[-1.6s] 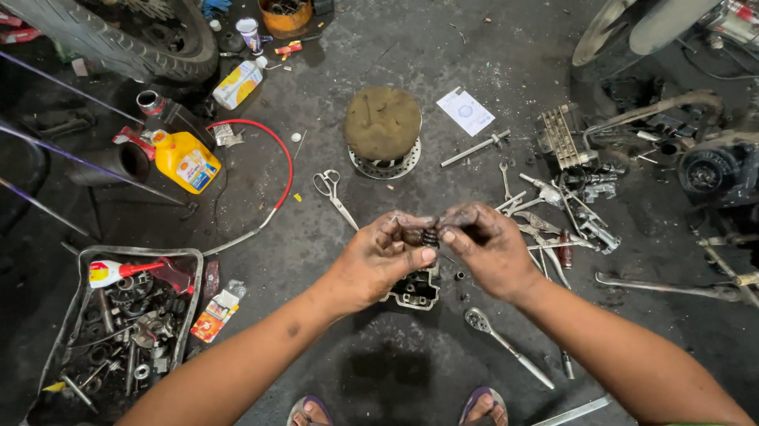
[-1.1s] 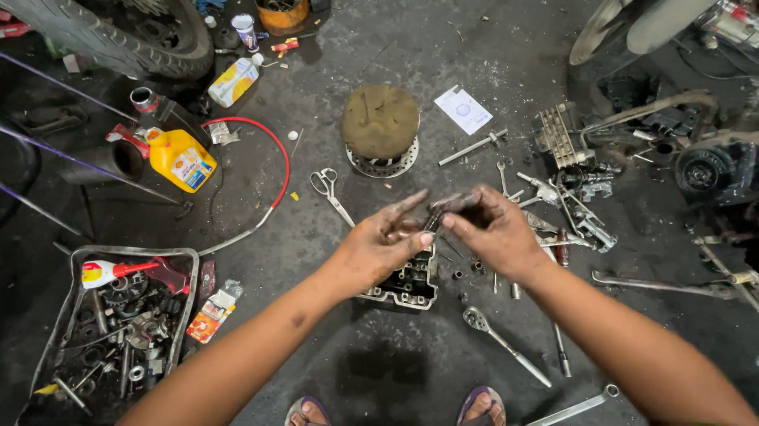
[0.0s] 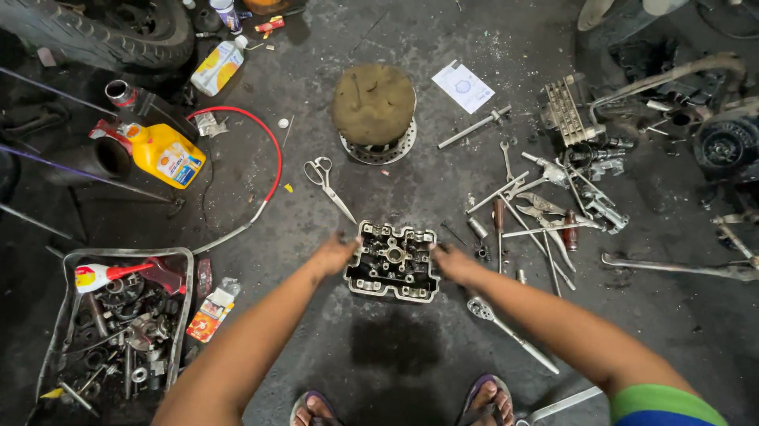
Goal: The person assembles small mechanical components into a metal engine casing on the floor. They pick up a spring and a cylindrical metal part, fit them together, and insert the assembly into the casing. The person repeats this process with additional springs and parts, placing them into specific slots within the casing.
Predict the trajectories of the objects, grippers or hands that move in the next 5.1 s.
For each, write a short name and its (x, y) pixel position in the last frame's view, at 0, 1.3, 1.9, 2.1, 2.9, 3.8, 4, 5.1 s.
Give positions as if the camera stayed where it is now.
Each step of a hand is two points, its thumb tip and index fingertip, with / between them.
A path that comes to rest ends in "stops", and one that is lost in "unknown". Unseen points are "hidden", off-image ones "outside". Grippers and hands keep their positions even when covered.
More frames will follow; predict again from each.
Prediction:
metal engine casing: (394, 262) (394, 263) (391, 260) (391, 260) (382, 252) (379, 254) (379, 254) (385, 260)
left hand: (357, 249)/(355, 240) (368, 249)/(353, 242) (366, 251)/(352, 243) (365, 250)/(351, 242) (357, 252)/(340, 249) (357, 252)/(338, 248) (357, 253)/(339, 248) (388, 260)/(385, 248)
right hand: (431, 246)/(439, 249) (433, 252)/(444, 247) (436, 246)/(445, 249) (435, 245)/(443, 248) (428, 249)/(418, 241) (418, 254)/(407, 250) stops

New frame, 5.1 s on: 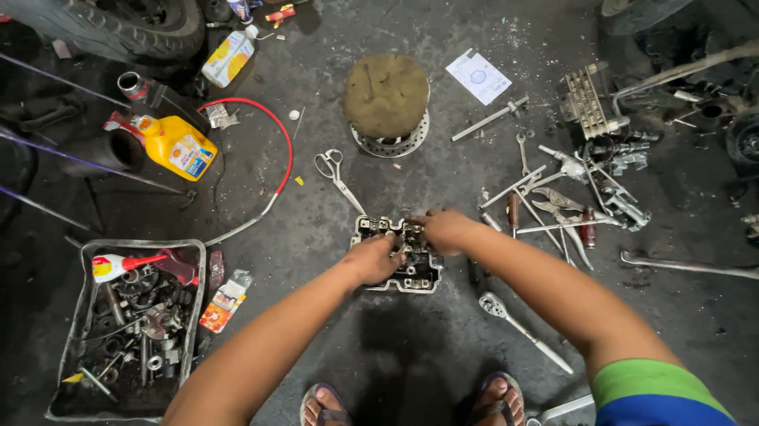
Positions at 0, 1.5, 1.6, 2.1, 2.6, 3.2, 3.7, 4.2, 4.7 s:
dark coil spring: hidden (450, 235) (445, 236) (450, 239) (458, 246) (458, 252) (455, 249) (456, 247) (455, 241)
left hand: (402, 256)/(399, 244) (440, 235)/(445, 221) (436, 233)/(443, 217) (453, 255)/(450, 226) (463, 261)/(459, 238) (459, 262)/(462, 243) (468, 266)/(466, 238) (451, 257)/(456, 244) (453, 250)/(456, 239)
right hand: (432, 250)/(425, 244) (463, 243)/(464, 235) (469, 241)/(470, 233) (477, 246)/(490, 235) (468, 252)/(479, 247) (465, 255)/(472, 247) (468, 252)/(473, 244) (467, 255)/(470, 251) (467, 250)/(471, 242)

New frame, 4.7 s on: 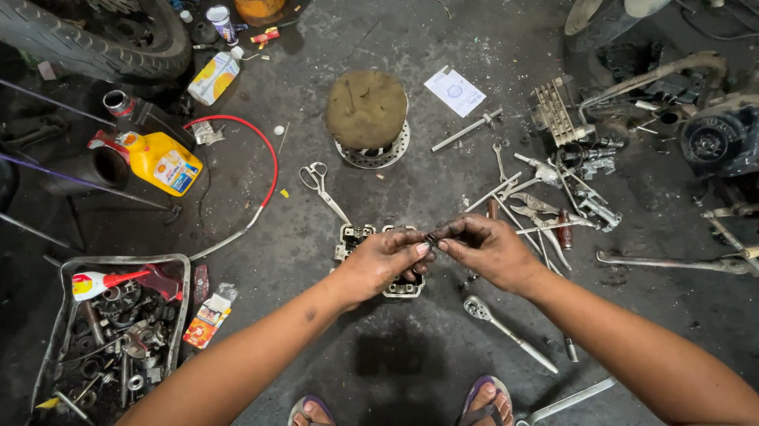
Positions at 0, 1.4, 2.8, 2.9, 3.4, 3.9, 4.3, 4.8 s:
dark coil spring: (429, 240) (423, 241) (421, 230) (418, 231) (407, 217) (412, 221) (418, 223) (423, 227)
left hand: (426, 248)/(431, 239) (425, 250)/(419, 239) (421, 245)/(425, 221) (418, 246)/(425, 221) (412, 234)/(413, 194) (420, 235)/(416, 207) (405, 219)/(417, 220) (411, 223)/(422, 227)
right hand: (441, 249)/(445, 241) (434, 248)/(438, 238) (435, 228)/(432, 229) (434, 227)/(430, 229) (436, 239)/(436, 228) (440, 230)/(444, 222) (445, 227)/(448, 219) (440, 231)/(447, 223)

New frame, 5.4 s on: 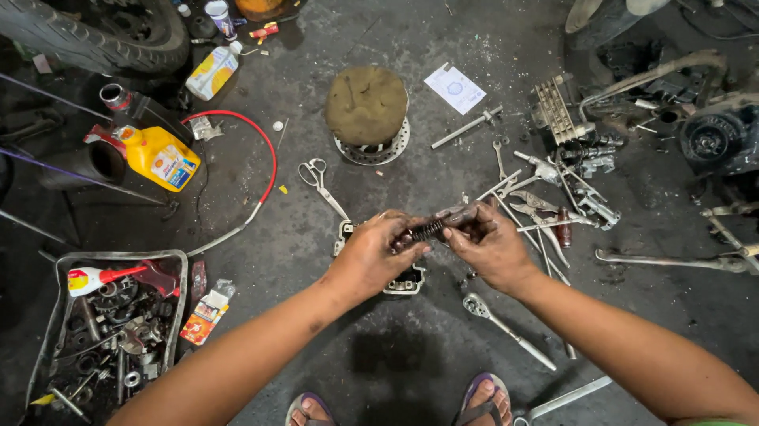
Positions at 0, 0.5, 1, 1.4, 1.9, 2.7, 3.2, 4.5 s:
dark coil spring: (423, 232) (401, 241) (402, 243) (404, 247) (448, 240) (440, 243) (440, 234) (440, 233)
left hand: (426, 250)/(421, 227) (419, 254)/(417, 235) (419, 257)/(421, 244) (423, 256)/(424, 244) (445, 261)/(444, 229) (444, 259)/(449, 228) (435, 237)/(438, 214) (437, 247)/(436, 227)
right hand: (443, 233)/(451, 223) (463, 274)/(466, 264) (482, 274)/(483, 267) (479, 285)/(477, 276) (468, 253)/(473, 247) (466, 247)/(474, 238) (465, 248)/(470, 237) (457, 235)/(461, 229)

